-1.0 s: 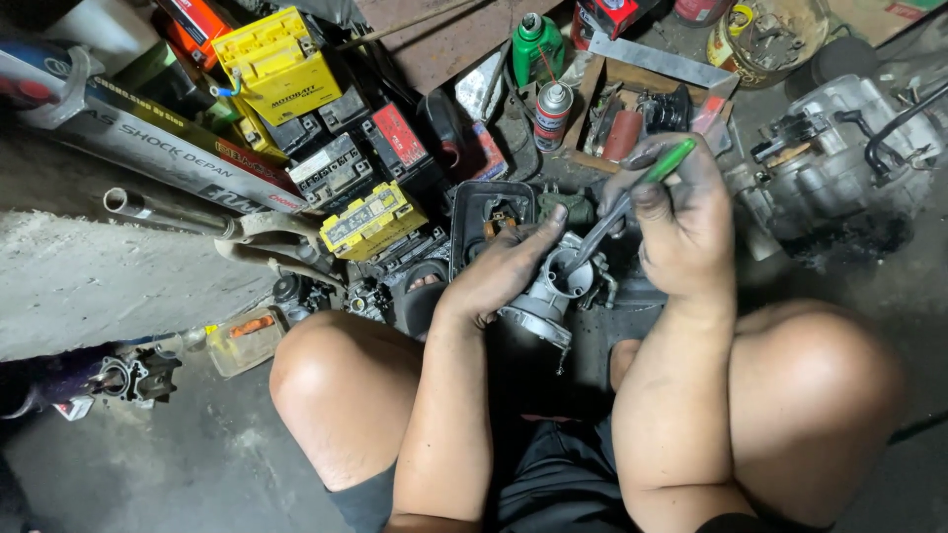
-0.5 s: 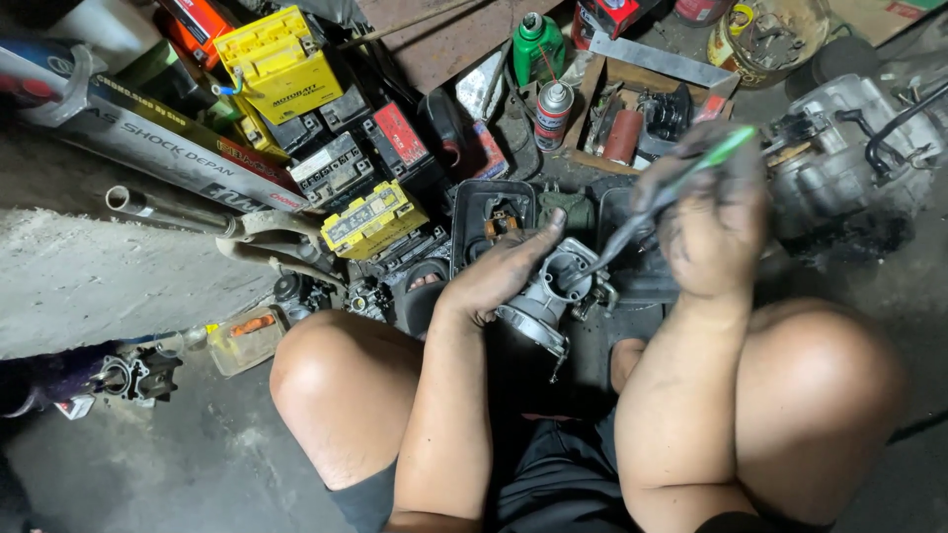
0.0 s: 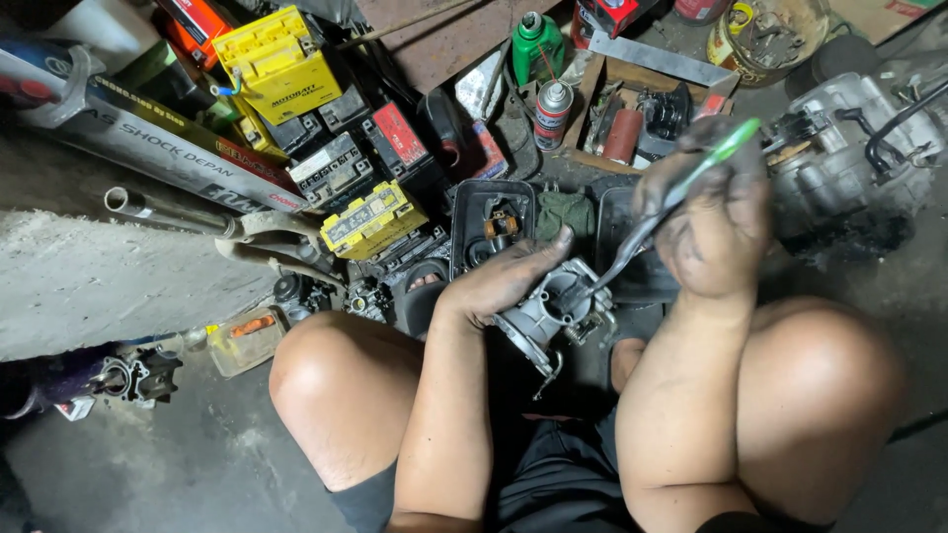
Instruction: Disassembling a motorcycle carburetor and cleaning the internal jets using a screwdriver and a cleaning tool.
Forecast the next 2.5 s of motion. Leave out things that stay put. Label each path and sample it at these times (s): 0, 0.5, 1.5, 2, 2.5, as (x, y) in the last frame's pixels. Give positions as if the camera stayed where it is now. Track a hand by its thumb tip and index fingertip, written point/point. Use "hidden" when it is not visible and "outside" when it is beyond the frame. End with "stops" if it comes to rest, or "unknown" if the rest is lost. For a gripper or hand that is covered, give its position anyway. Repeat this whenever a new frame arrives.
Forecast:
silver metal carburetor body: (554, 309) (552, 311) (548, 299) (548, 274) (548, 250)
green-handled cleaning toothbrush: (671, 201) (693, 194) (678, 191) (704, 175) (645, 178)
left hand: (565, 227)/(576, 253) (562, 247)/(575, 236) (558, 221)/(561, 228) (540, 194)/(567, 220) (526, 180)/(507, 182)
right hand: (732, 168)/(691, 141) (773, 160)/(756, 124) (749, 144)/(738, 130) (785, 135)/(788, 114) (684, 135)/(697, 131)

